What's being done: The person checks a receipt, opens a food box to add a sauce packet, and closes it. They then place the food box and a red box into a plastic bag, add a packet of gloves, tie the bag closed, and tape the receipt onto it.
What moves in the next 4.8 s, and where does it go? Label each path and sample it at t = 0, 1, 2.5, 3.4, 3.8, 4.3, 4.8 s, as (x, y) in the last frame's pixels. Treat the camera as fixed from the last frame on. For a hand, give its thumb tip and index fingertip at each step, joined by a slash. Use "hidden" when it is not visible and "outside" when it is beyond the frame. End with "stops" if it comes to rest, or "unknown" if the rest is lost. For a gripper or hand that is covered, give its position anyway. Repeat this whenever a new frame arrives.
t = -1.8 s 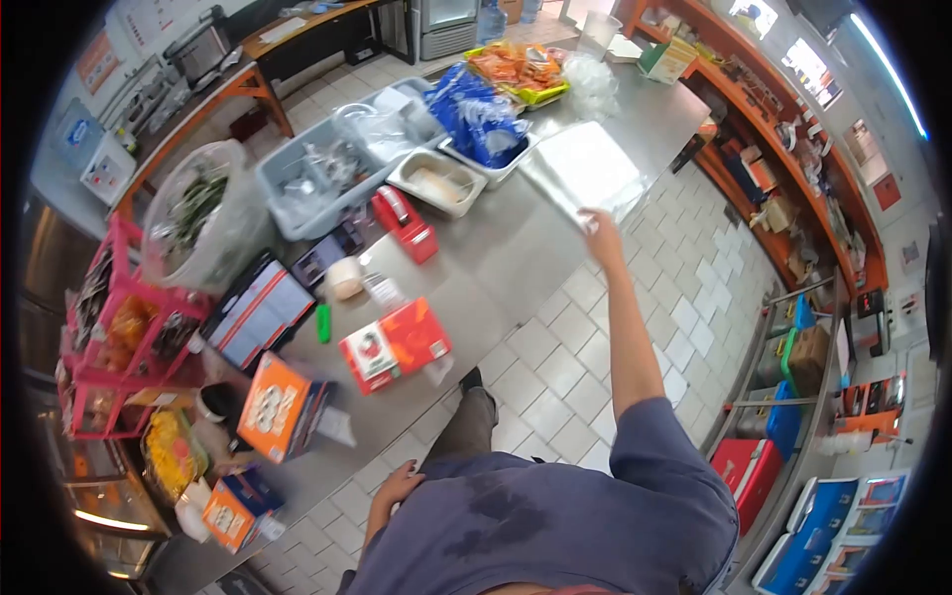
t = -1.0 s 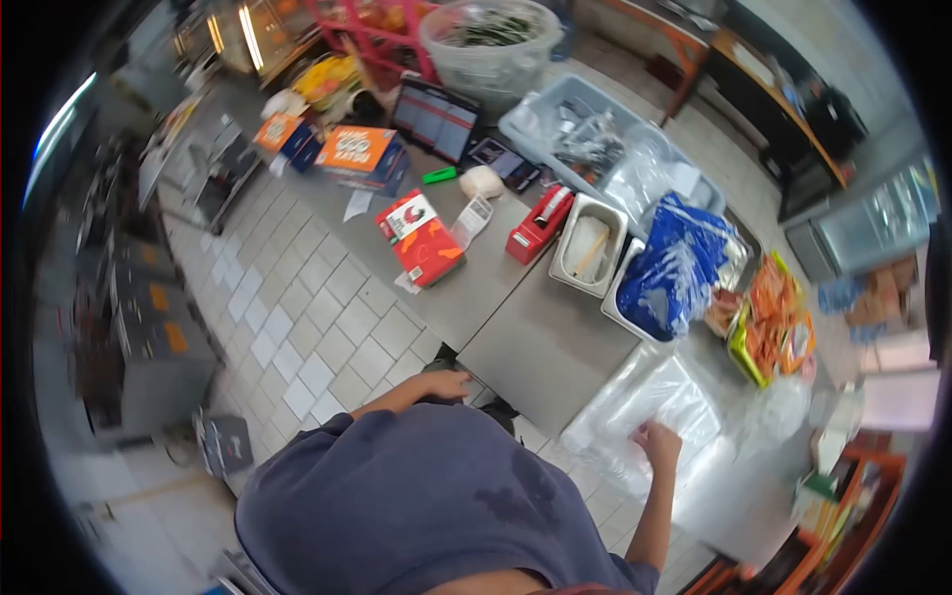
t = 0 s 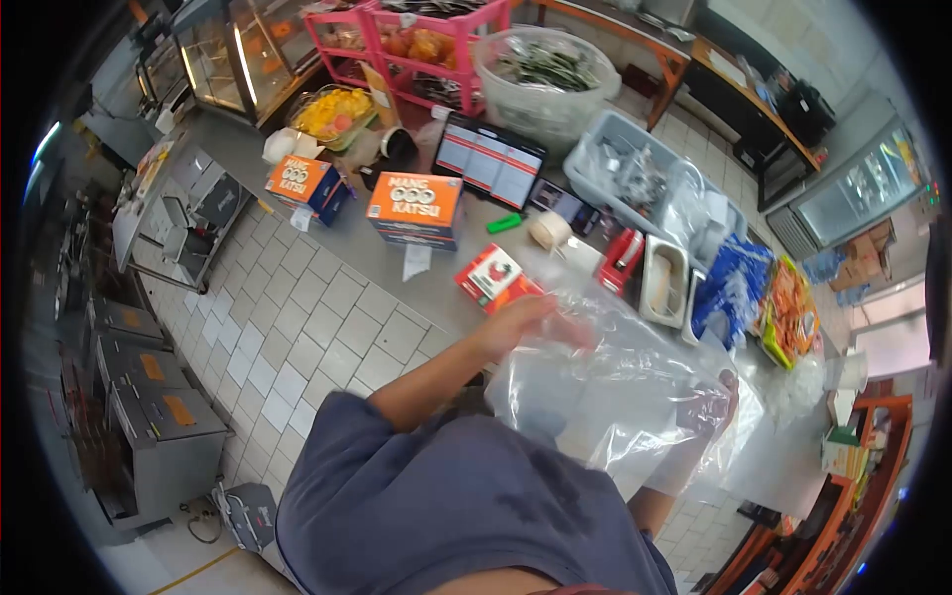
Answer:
red food box: (503, 286) (503, 286) (503, 286) (555, 300) (611, 364) (640, 352) (640, 352)
large clear plastic bag: (617, 387) (506, 325) (599, 395) (616, 380) (611, 379) (621, 372) (621, 372)
long white receipt: (551, 270) (551, 270) (551, 270) (551, 270) (551, 270) (505, 281) (508, 268)
left hand: (543, 294)/(569, 306) (530, 380)/(524, 323) (560, 364)/(571, 361) (557, 400)/(582, 358) (552, 392)/(585, 337) (502, 296)/(487, 266) (510, 238)/(534, 247)
right hand: (728, 388)/(721, 369) (535, 347)/(525, 354) (620, 419)/(641, 382) (548, 316)/(569, 273) (616, 397)/(630, 349) (674, 396)/(689, 339) (539, 301)/(564, 259)

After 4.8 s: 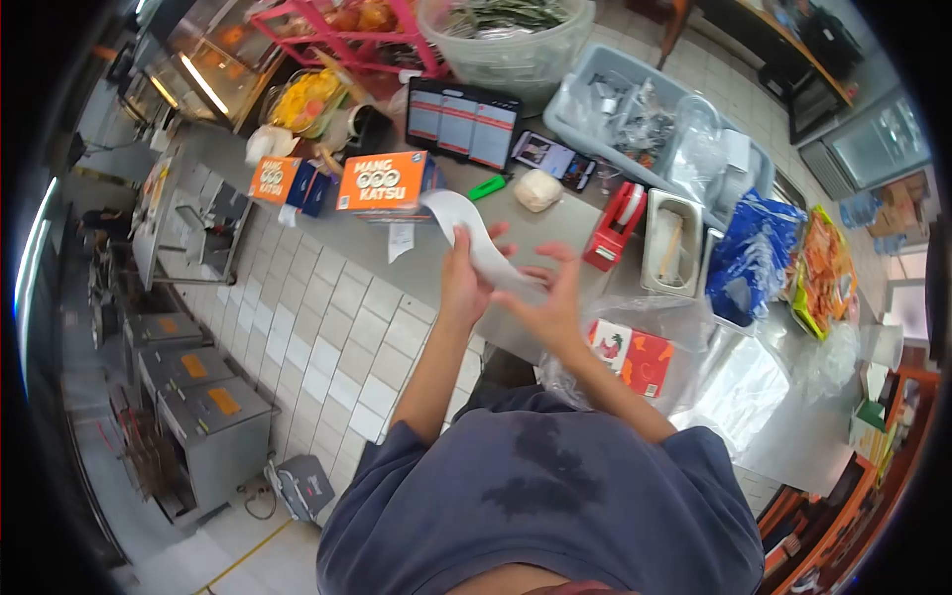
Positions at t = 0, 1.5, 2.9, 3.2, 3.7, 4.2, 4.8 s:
long white receipt: (479, 248) (401, 144) (507, 206) (507, 204) (506, 202) (504, 222) (513, 233)
thin clear plastic gloves: hidden (590, 89) (544, 213) (564, 215) (565, 227) (554, 210) (492, 171)
left hand: (461, 226)/(495, 229) (408, 126)/(437, 119) (550, 176)/(581, 178) (551, 186)/(554, 198) (553, 201)/(554, 212) (566, 234)/(551, 216) (474, 152)/(490, 139)
right hand: (499, 296)/(528, 243) (567, 96)/(574, 101) (567, 240)/(566, 220) (590, 253)/(588, 245) (621, 256)/(629, 242) (564, 208)/(562, 222) (588, 133)/(589, 124)

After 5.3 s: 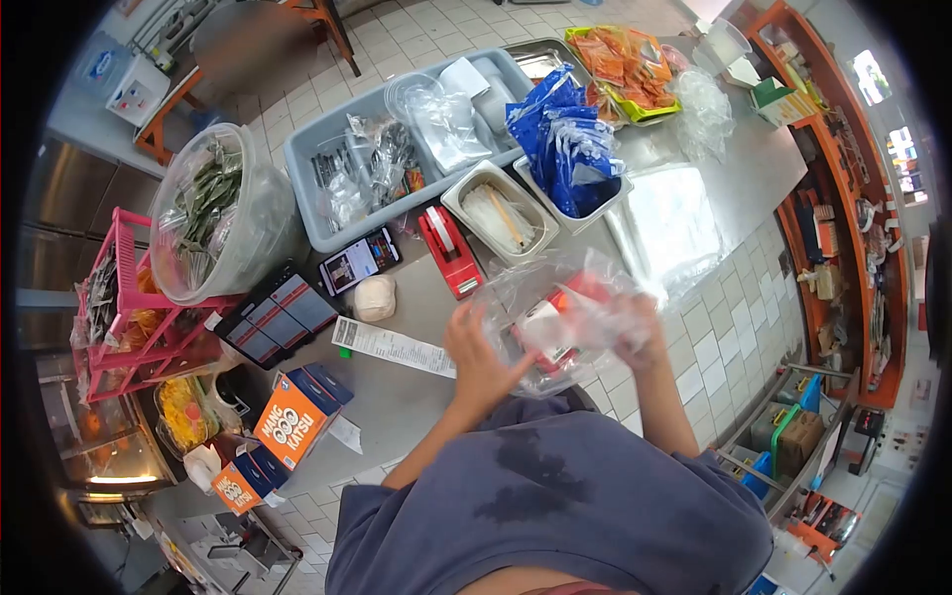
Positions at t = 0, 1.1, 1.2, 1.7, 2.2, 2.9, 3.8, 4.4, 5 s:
red food box: (556, 324) (554, 330) (570, 313) (585, 324) (839, 354) (566, 353) (514, 340) stops
large clear plastic bag: (553, 320) (550, 328) (558, 312) (597, 308) (805, 193) (591, 330) (515, 335) (509, 347) (505, 331)
white zip tie: hidden hidden hidden hidden hidden hidden (496, 204) (523, 321) (514, 337)
left hand: (535, 360)/(505, 313) (565, 341)/(543, 315) (559, 328)/(543, 312) (527, 343)/(520, 315) (717, 348)/(737, 290) (489, 294)/(530, 296) (512, 354)/(504, 340) (517, 349)/(498, 330) (509, 324)/(497, 344)
right hand: (605, 332)/(608, 321) (566, 322)/(548, 280) (572, 326)/(549, 278) (584, 280)/(573, 281) (923, 220)/(896, 164) (608, 319)/(600, 311) (495, 204)/(492, 198) (535, 315)/(534, 313) (529, 342)/(521, 338)

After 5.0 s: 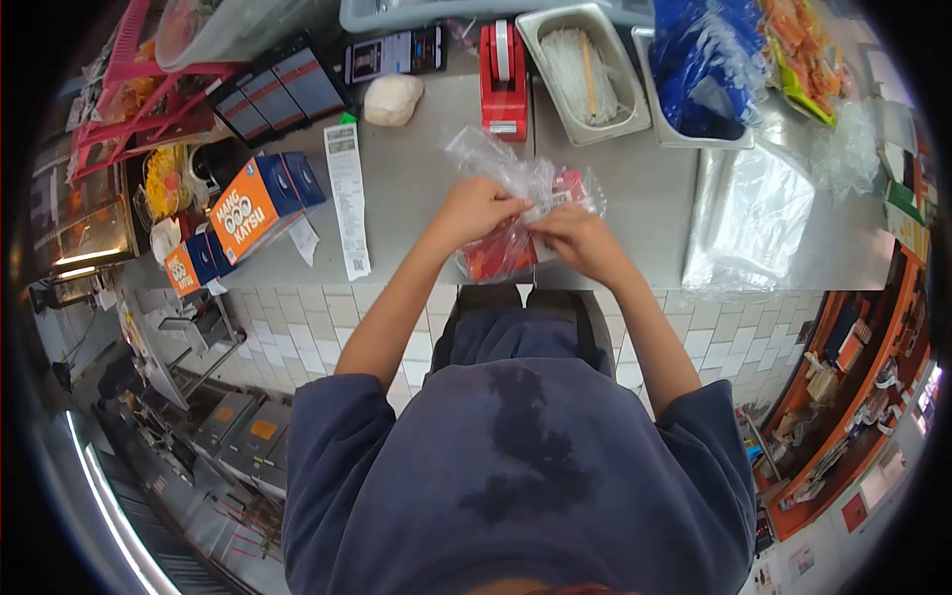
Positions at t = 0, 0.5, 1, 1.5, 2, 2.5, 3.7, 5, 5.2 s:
large clear plastic bag: (521, 205) (515, 205) (515, 200) (533, 210) (533, 212) (531, 204) (655, 221) stops
long white receipt: (347, 201) (347, 201) (347, 201) (347, 201) (347, 201) (347, 201) (368, 188) (522, 258) (553, 266)
left hand: (530, 200)/(505, 214) (525, 201)/(504, 215) (525, 198)/(507, 207) (532, 197)/(520, 188) (530, 197)/(521, 191) (524, 209)/(514, 202) (379, 173)/(360, 162) (553, 184)/(563, 194) (578, 201)/(588, 207)
right hand: (542, 234)/(535, 224) (536, 226)/(541, 220) (542, 224)/(546, 216) (541, 223)/(542, 213) (538, 228)/(540, 216) (531, 229)/(534, 215) (622, 228)/(641, 216) (584, 302)/(581, 295) (606, 320)/(603, 313)

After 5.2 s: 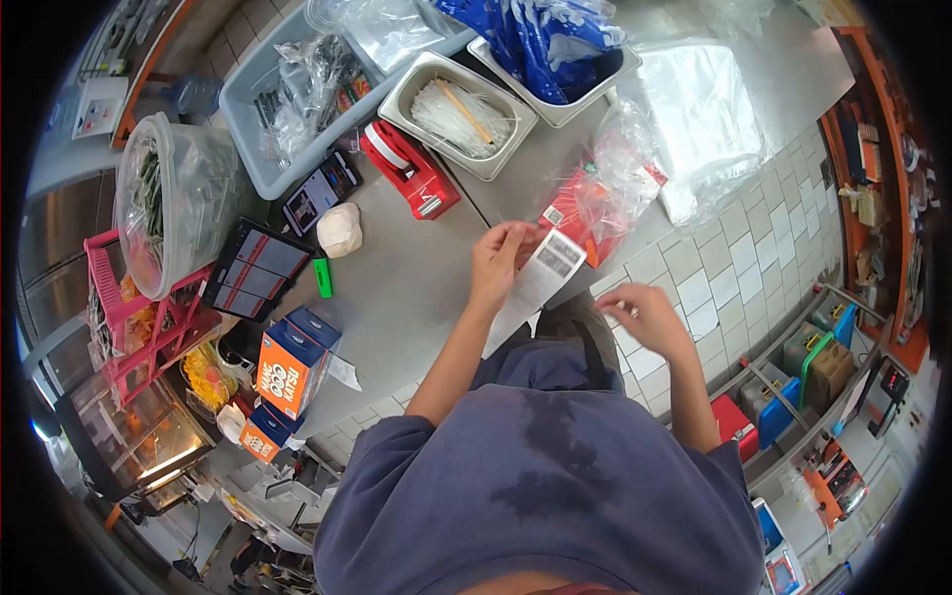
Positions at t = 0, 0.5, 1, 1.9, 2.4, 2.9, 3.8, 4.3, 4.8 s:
red food box: (601, 205) (601, 199) (606, 210) (606, 210) (611, 204) (697, 172) (790, 88) stops
large clear plastic bag: (610, 186) (606, 178) (610, 193) (610, 193) (600, 188) (689, 127) (795, 80) stops
long white receipt: (531, 292) (554, 287) (554, 287) (576, 283) (584, 282) (706, 226) (750, 58) stops
piece of clear tape: hidden hidden (416, 201) (581, 235) (596, 228) (743, 172) hidden hidden hidden
left hand: (519, 224)/(533, 222) (527, 184)/(522, 172) (469, 236)/(471, 221) (553, 207)/(550, 206) (576, 225)/(571, 221) (755, 194)/(711, 158) (565, 292)/(562, 279) (697, 167)/(700, 117) (688, 175)/(687, 122)
right hand: (607, 307)/(602, 302) (619, 239)/(616, 225) (425, 191)/(419, 170) (609, 247)/(626, 250) (623, 247)/(639, 221) (784, 208)/(761, 167) (705, 130)/(704, 123) (713, 116)/(717, 112) (709, 135)/(706, 134)

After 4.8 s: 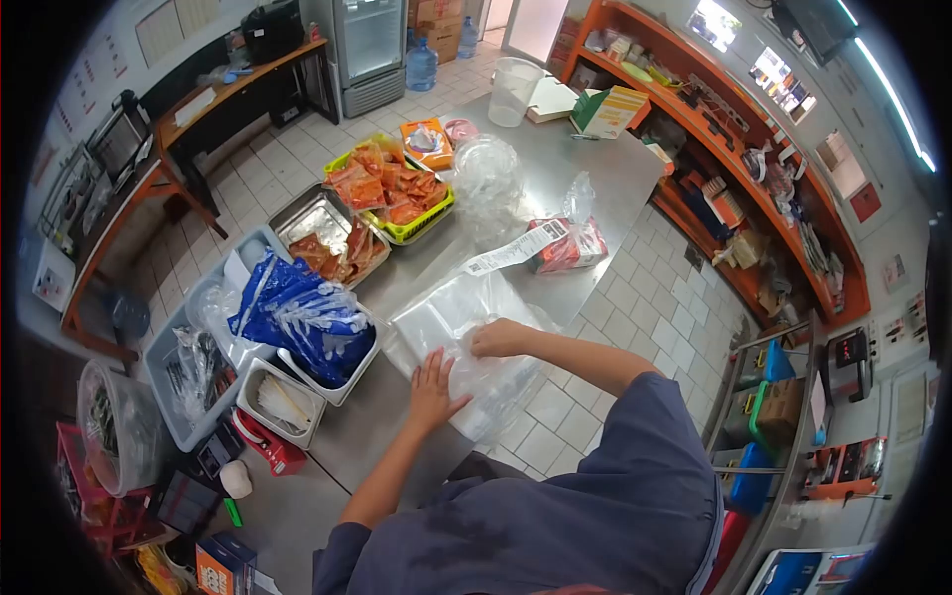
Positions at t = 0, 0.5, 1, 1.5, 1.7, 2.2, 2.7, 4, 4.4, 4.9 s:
large clear plastic bag: (479, 350) (457, 346) (395, 344) (308, 410) (278, 478) outside outside (284, 555) (302, 538) (292, 548)
large orange and blue Mang Katsu box: (217, 573) (217, 573) (217, 573) (217, 573) (217, 573) (217, 573) (217, 573) (217, 573) (209, 558) (309, 535)
left hand: (469, 395)/(449, 354) (407, 389)/(445, 314) (266, 381)/(279, 360) (283, 525)/(297, 511) (286, 576)/(300, 568) outside (234, 594)/(214, 588) (302, 581)/(299, 572) (314, 570)/(290, 557) (317, 578)/(265, 553)
right hand: (483, 350)/(482, 350) (509, 237)/(497, 239) (484, 224)/(481, 221) (366, 264)/(380, 252) (326, 317)/(344, 297) (283, 588)/(280, 583) outside (221, 588)/(206, 575) (228, 577)/(188, 549) (332, 543)/(280, 532)

